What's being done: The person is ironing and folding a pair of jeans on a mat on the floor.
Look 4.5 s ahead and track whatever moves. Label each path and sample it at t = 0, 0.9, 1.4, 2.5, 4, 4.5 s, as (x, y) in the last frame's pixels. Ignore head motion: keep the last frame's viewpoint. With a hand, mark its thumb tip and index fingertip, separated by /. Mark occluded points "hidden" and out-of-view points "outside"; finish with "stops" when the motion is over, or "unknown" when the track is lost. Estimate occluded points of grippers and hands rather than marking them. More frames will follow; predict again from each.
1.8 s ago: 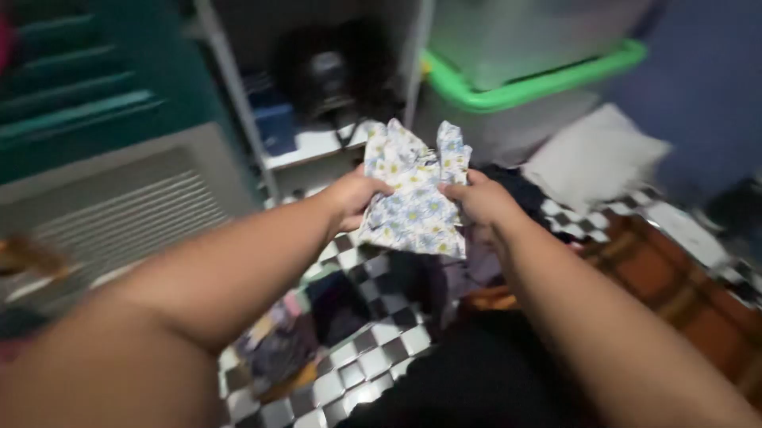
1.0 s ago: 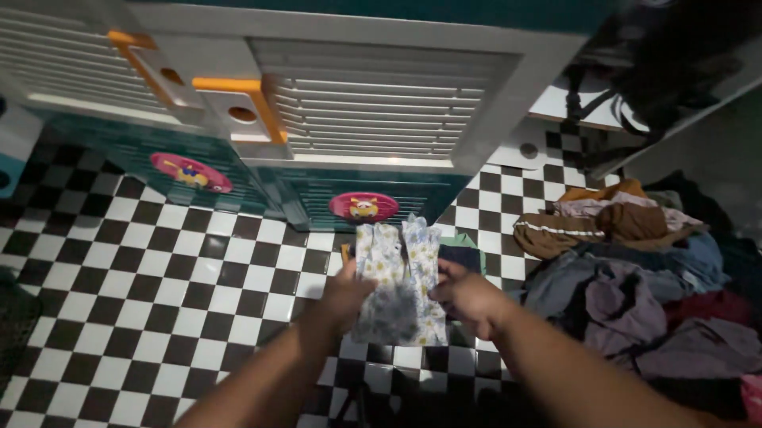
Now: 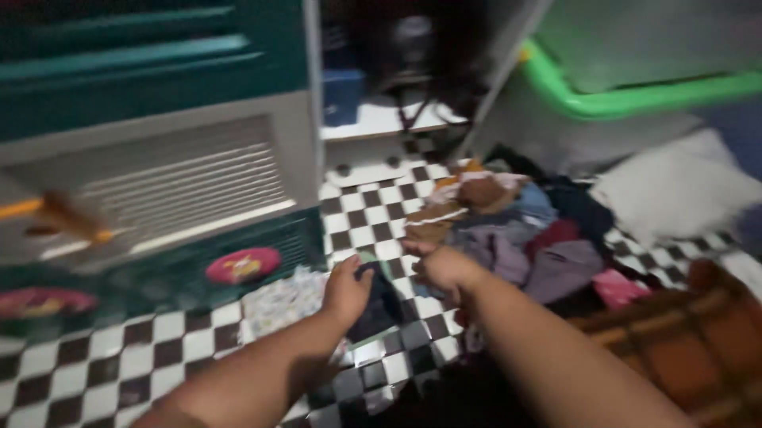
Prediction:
dark blue jeans: (458, 238) (508, 241) (515, 238) outside outside (750, 344)
left hand: (368, 271)/(357, 258) (508, 226)/(510, 218) (510, 229)/(513, 226) outside outside outside
right hand: (417, 267)/(401, 246) (589, 289)/(581, 269) (570, 276)/(562, 260) outside outside (754, 387)/outside

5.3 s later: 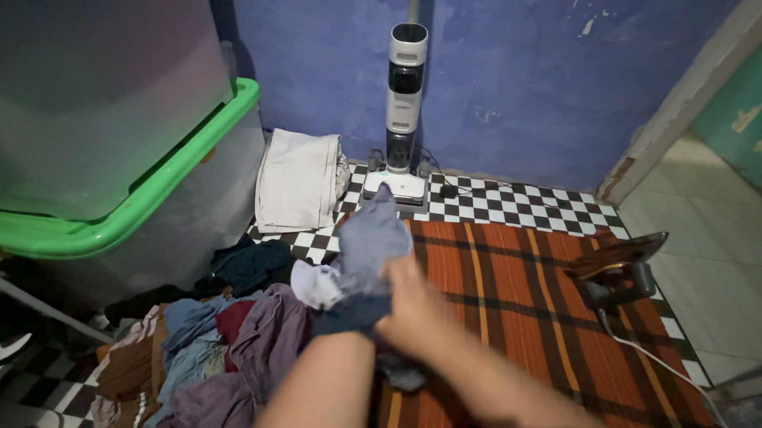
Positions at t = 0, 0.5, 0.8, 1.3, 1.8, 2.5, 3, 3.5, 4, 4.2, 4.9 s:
dark blue jeans: (361, 279) (357, 294) (346, 288) (359, 291) (408, 307) (430, 267) (468, 291) (444, 281) (445, 268) (436, 305) (399, 282)
left hand: (411, 196)/(422, 192) (389, 241)/(387, 237) (393, 243)/(392, 234) (380, 279)/(380, 263) (401, 297)/(402, 269) (333, 249)/(340, 239) (387, 253)/(362, 235) (441, 245)/(434, 248) (415, 236)/(396, 229) (460, 260)/(459, 259) (416, 227)/(425, 230)
right hand: (366, 315)/(379, 279) (370, 309)/(377, 303) (360, 314)/(366, 308) (365, 315)/(366, 314) (409, 265)/(412, 267) (558, 235)/(555, 242) (554, 216)/(550, 231) (473, 256)/(494, 247) (504, 240)/(491, 244) (473, 234)/(473, 228) (416, 307)/(413, 247)

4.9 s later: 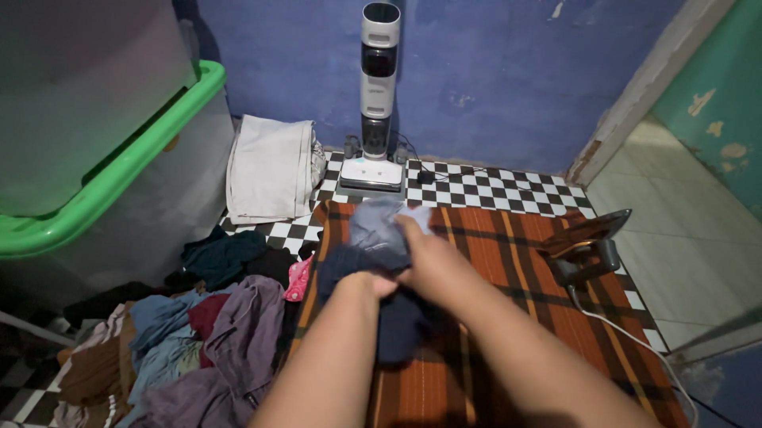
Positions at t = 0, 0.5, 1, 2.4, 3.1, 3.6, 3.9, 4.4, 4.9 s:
dark blue jeans: (375, 262) (353, 275) (346, 268) (338, 282) (403, 296) (414, 281) (410, 237) (438, 267) (431, 268)
left hand: (392, 205)/(401, 208) (370, 235)/(365, 248) (389, 214)/(396, 222) (387, 203)/(381, 219) (393, 229)/(399, 216) (386, 243)/(393, 229) (264, 221)/(257, 200) (290, 283)/(282, 283) (288, 218)/(273, 219)
right hand: (393, 285)/(389, 225) (362, 303)/(360, 290) (350, 333)/(345, 313) (356, 331)/(352, 315) (444, 270)/(436, 267) (460, 224)/(452, 234) (550, 200)/(545, 205) (573, 189)/(566, 193) (536, 191)/(545, 196)

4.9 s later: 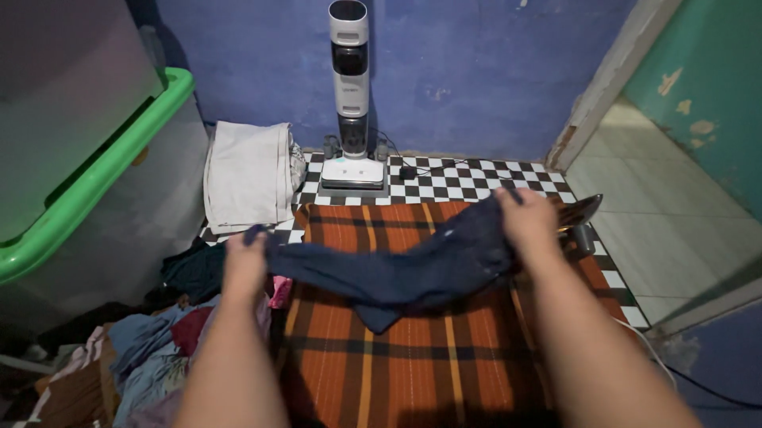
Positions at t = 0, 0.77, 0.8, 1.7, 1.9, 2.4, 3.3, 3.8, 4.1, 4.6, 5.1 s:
dark blue jeans: (405, 273) (394, 285) (394, 282) (397, 247) (401, 244) (397, 301) (409, 204) (407, 199) (431, 184) (393, 181) (390, 188)
left hand: (260, 235)/(245, 237) (255, 293)/(252, 301) (255, 295)/(251, 303) (228, 262)/(213, 235) (226, 270)/(207, 247) (413, 254)/(404, 213) (325, 102)/(329, 59) (311, 88)/(303, 62) (308, 82)/(299, 47) (290, 37)/(284, 4) outside
right hand: (498, 190)/(508, 194) (490, 185)/(497, 188) (490, 186)/(497, 189) (531, 178)/(524, 174) (522, 177)/(529, 172) (417, 241)/(417, 201) (521, 142)/(511, 106) (540, 94)/(541, 67) (525, 71)/(529, 32) (501, 95)/(509, 63) (512, 34)/outside

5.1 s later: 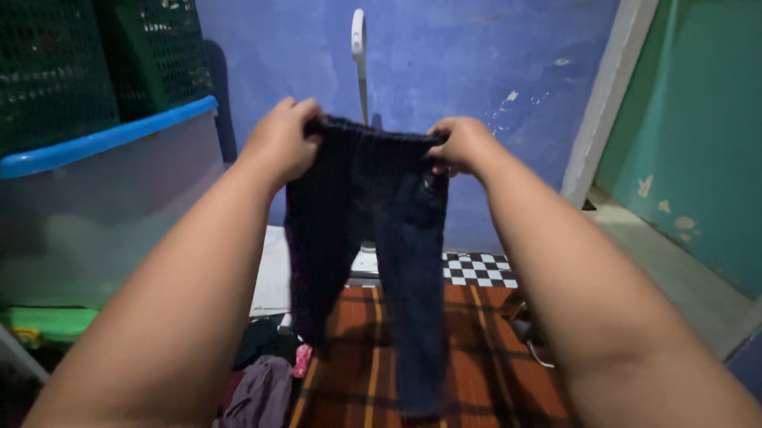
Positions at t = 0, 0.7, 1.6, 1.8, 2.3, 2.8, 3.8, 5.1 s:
dark blue jeans: (371, 232) (495, 219) (399, 330) (404, 332) (405, 336) stops
clothes iron: (516, 296) (516, 296) (516, 296) (516, 296) (516, 296) (516, 296) (486, 305) (500, 357)
left hand: (315, 138)/(319, 118) (466, 154)/(442, 167) (343, 358)/(333, 353) (347, 358)/(326, 356) (328, 366)/(322, 365) (326, 353)/(310, 353) (326, 354)/(311, 359) (323, 352)/(317, 358)
right hand: (428, 157)/(429, 142) (479, 110)/(456, 97) (519, 345)/(520, 346) (544, 359)/(545, 357) (535, 358)/(543, 358) (542, 351)/(544, 350) (496, 306)/(504, 292) (501, 362)/(509, 349)

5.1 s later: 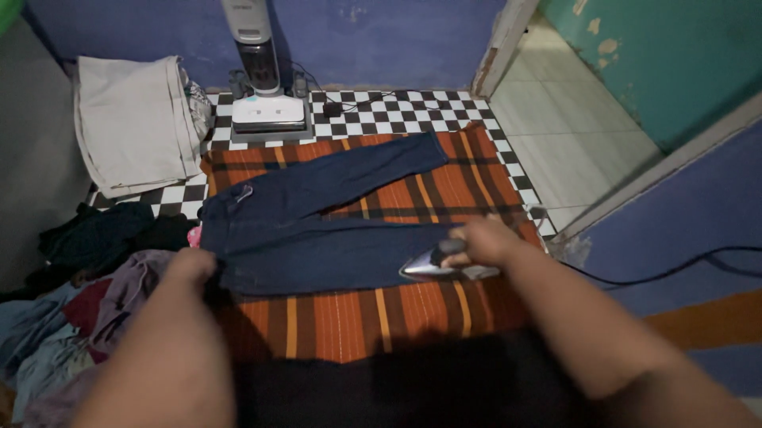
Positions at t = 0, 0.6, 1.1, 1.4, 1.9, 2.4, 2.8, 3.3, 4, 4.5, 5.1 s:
clothes iron: (443, 260) (448, 255) (469, 246) (437, 259) (439, 250) (431, 233) (428, 231) (433, 255) (402, 255) (352, 249) (298, 247)
left hand: (214, 257)/(207, 263) (221, 260)/(212, 273) (212, 266)/(217, 270) (212, 265)/(216, 267) (211, 261)/(216, 263) (218, 255)/(205, 260) (216, 253)/(200, 260) (213, 252)/(202, 258) (214, 242)/(197, 241) (219, 246)/(201, 247) (219, 247)/(207, 267)
right hand: (443, 267)/(452, 246) (452, 258)/(464, 237) (472, 244)/(477, 235) (440, 262)/(445, 248) (438, 258)/(454, 239) (429, 239)/(447, 216) (424, 235)/(444, 220) (432, 262)/(442, 239) (397, 260)/(417, 225) (340, 259)/(368, 243) (284, 254)/(313, 233)

